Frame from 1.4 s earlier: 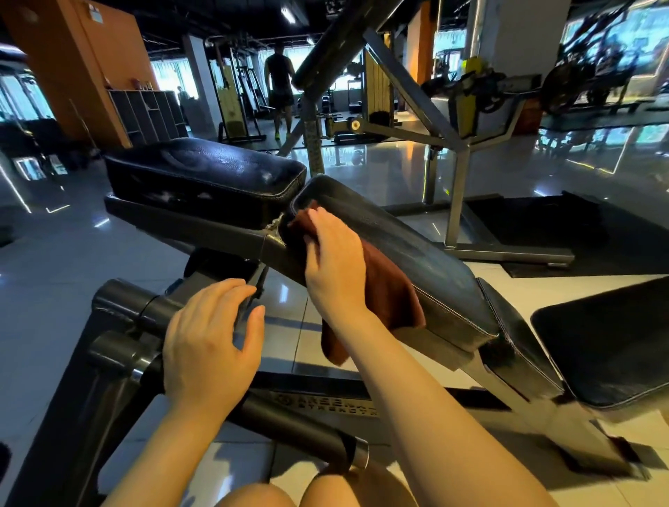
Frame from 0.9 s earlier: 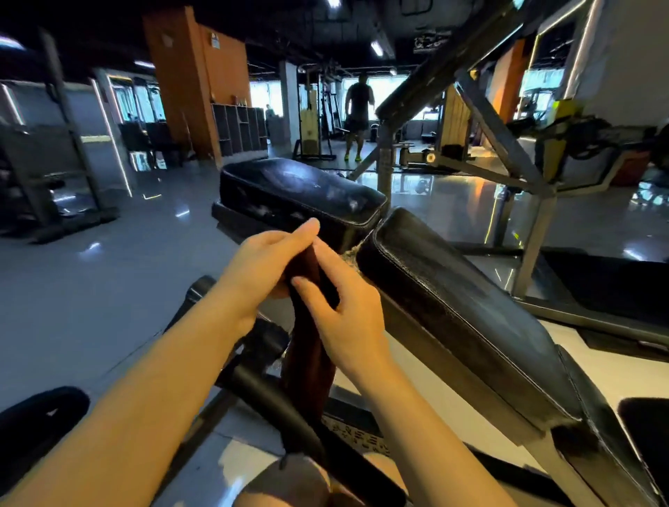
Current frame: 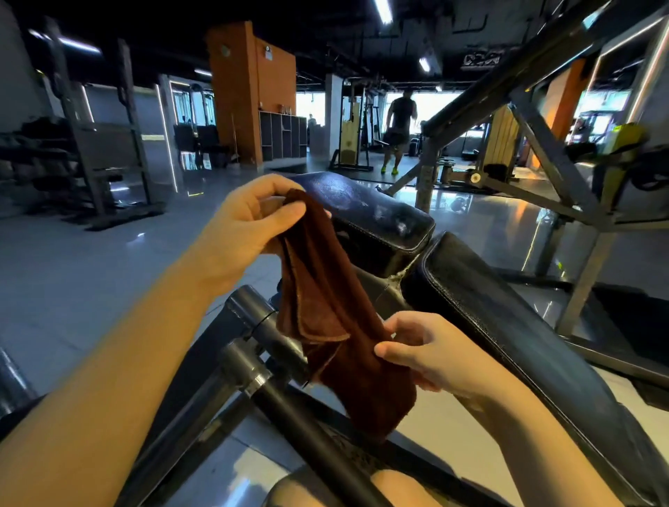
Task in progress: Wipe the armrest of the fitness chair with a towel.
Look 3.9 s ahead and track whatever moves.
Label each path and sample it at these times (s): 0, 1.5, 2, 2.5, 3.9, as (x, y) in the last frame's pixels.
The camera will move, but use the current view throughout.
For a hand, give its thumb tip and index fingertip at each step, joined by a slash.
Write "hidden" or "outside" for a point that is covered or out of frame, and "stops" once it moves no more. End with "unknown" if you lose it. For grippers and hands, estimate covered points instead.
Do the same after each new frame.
dark reddish-brown towel: (340, 319) (367, 269) (355, 253) (341, 252) (380, 265)
left hand: (305, 205)/(316, 199) (292, 203)/(289, 181) (279, 199)/(279, 174) (278, 200)/(280, 178) (273, 199)/(272, 177)
right hand: (371, 343)/(370, 338) (347, 202)/(355, 188) (339, 207)/(327, 192) (298, 181)/(299, 168) (365, 212)/(359, 203)

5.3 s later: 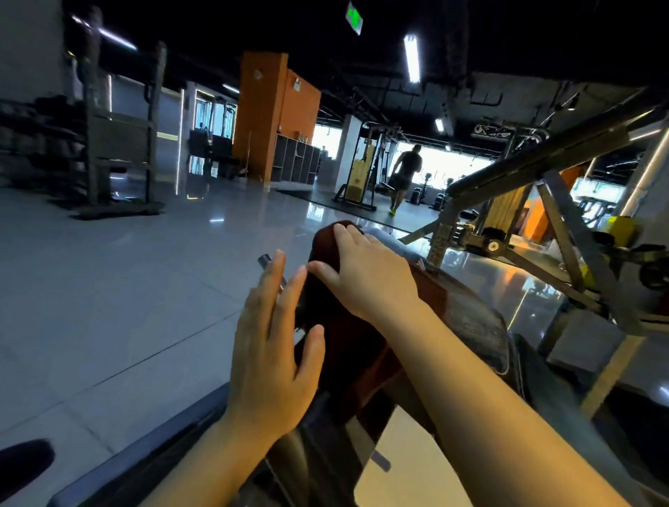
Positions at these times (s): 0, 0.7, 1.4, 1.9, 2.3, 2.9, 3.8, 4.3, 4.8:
dark reddish-brown towel: (350, 335) (335, 336) (399, 391) (390, 390) (404, 396) (462, 434) (378, 372) (408, 401) (338, 331)
left hand: (320, 321)/(301, 262) (295, 360)/(293, 316) (299, 364)/(295, 316) (301, 384)/(301, 334) (304, 398)/(310, 343) (305, 391)/(302, 338) (295, 383)/(293, 328) (304, 382)/(296, 329) (300, 377)/(294, 327)
right hand: (308, 259)/(333, 224) (299, 256)/(323, 226) (361, 301)/(387, 259) (386, 310)/(392, 269) (363, 302)/(391, 259) (438, 370)/(428, 292) (391, 348)/(409, 290) (393, 335)/(424, 301) (344, 279)/(367, 253)

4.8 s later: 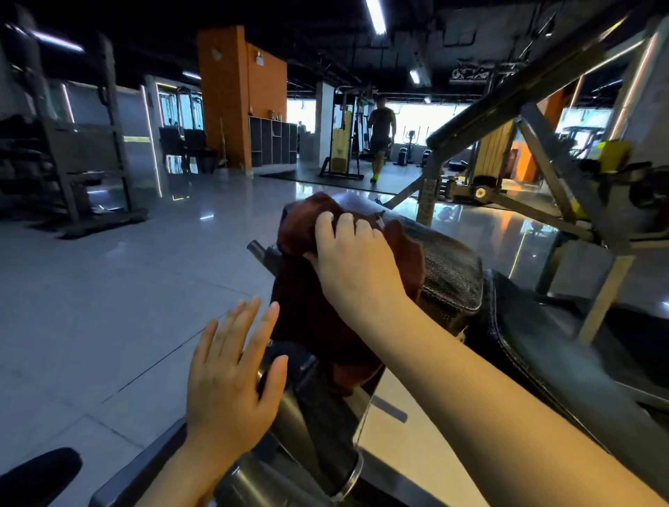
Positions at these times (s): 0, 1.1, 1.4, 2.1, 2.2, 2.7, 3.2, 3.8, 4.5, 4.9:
dark reddish-brown towel: (319, 298) (372, 311) (380, 335) (462, 374) (464, 372) (402, 399) (408, 413) (379, 334) (335, 271) (452, 352)
left hand: (284, 345)/(274, 301) (292, 351)/(277, 314) (326, 358)/(302, 304) (353, 256)/(370, 254) (358, 247)/(376, 243) (319, 270)/(331, 255) (295, 268)/(305, 251) (400, 203)/(415, 181) (323, 196)/(321, 200) (488, 297)/(466, 272)
right hand: (315, 247)/(335, 217) (321, 229)/(315, 205) (344, 252)/(334, 241) (534, 352)/(517, 310) (581, 372)/(528, 325) (519, 369)/(530, 377) (522, 338)/(530, 349) (449, 324)/(458, 297) (497, 294)/(473, 259) (553, 284)/(542, 270)

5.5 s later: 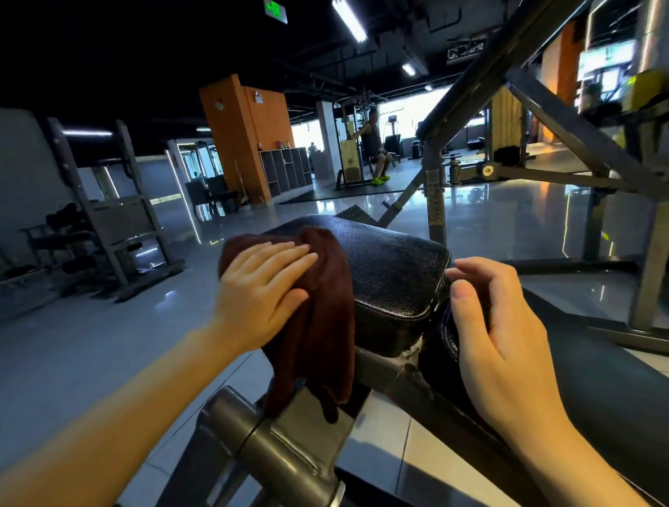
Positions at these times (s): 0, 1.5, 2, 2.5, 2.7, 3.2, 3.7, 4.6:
dark reddish-brown towel: (314, 314) (285, 304) (303, 300) (322, 318) (325, 317) (401, 317) (359, 265) (331, 322)
left hand: (311, 275)/(313, 252) (290, 247)/(298, 228) (289, 303)/(287, 251) (278, 306)/(283, 264) (266, 279)/(278, 265) (319, 290)/(324, 287) (231, 327)/(223, 300) (234, 363)/(228, 324)
right hand: (457, 284)/(450, 263) (419, 310)/(417, 293) (318, 300)/(319, 260) (363, 283)/(359, 281) (382, 259)/(375, 259) (415, 149)/(399, 140) (325, 243)/(325, 224) (283, 321)/(321, 251)

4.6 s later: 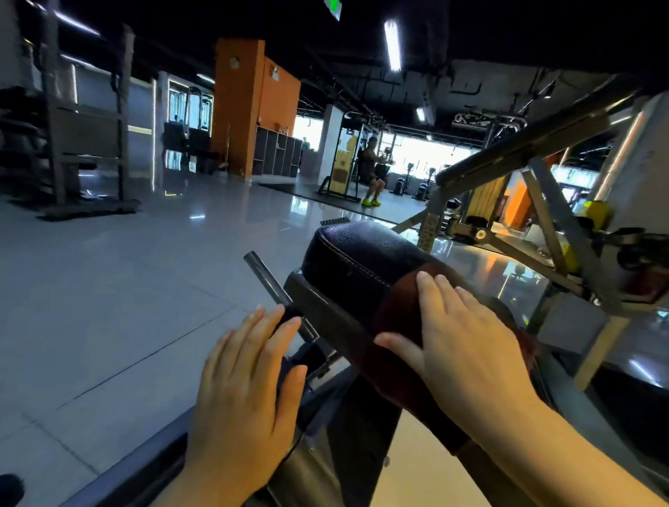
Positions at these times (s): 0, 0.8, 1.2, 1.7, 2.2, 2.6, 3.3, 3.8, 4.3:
dark reddish-brown towel: (418, 350) (371, 335) (362, 324) (318, 297) (326, 305) (339, 314) (375, 326) (399, 321) (479, 322)
left hand: (302, 364)/(295, 314) (305, 373)/(295, 321) (297, 367)/(285, 318) (293, 362)/(277, 315) (291, 378)/(271, 318) (285, 380)/(265, 324) (289, 372)/(274, 320) (367, 301)/(350, 243) (373, 311)/(360, 251)
right hand: (369, 333)/(414, 269) (357, 277)/(387, 255) (351, 303)/(364, 250) (300, 258)/(306, 218) (292, 296)/(315, 259) (329, 329)/(323, 278) (328, 304)/(359, 233) (346, 238)/(362, 227) (452, 270)/(434, 248)

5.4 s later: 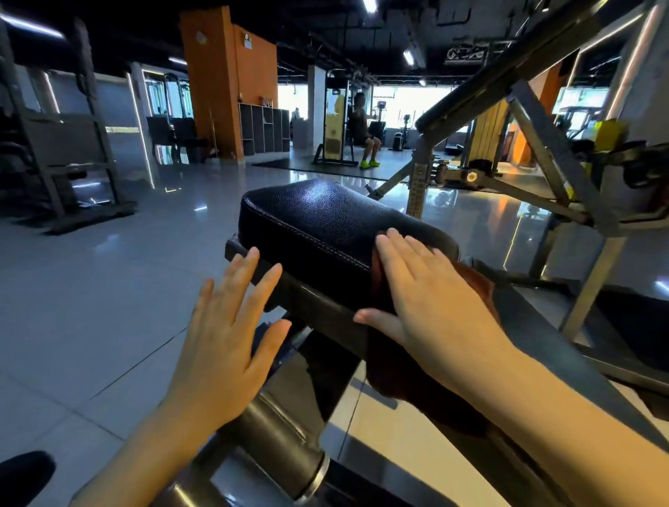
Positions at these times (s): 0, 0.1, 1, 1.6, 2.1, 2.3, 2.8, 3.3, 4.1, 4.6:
dark reddish-brown towel: (413, 361) (396, 314) (298, 266) (410, 266) (320, 249) (407, 290) (578, 470) (457, 349) (466, 323) (618, 464)
left hand: (287, 318)/(278, 263) (293, 327)/(286, 275) (274, 312)/(258, 266) (285, 319)/(265, 265) (278, 325)/(262, 266) (249, 308)/(259, 259) (392, 501)/(373, 421) (393, 485)/(365, 423) (387, 492)/(350, 439) outside/(414, 500)
right hand: (349, 308)/(375, 219) (313, 282)/(348, 206) (247, 237)/(271, 176) (366, 217)/(381, 226) (279, 203)/(300, 183) (373, 238)/(374, 207) (551, 488)/(554, 380) (447, 282)/(448, 256) (456, 266)/(447, 244) (608, 405)/(598, 379)

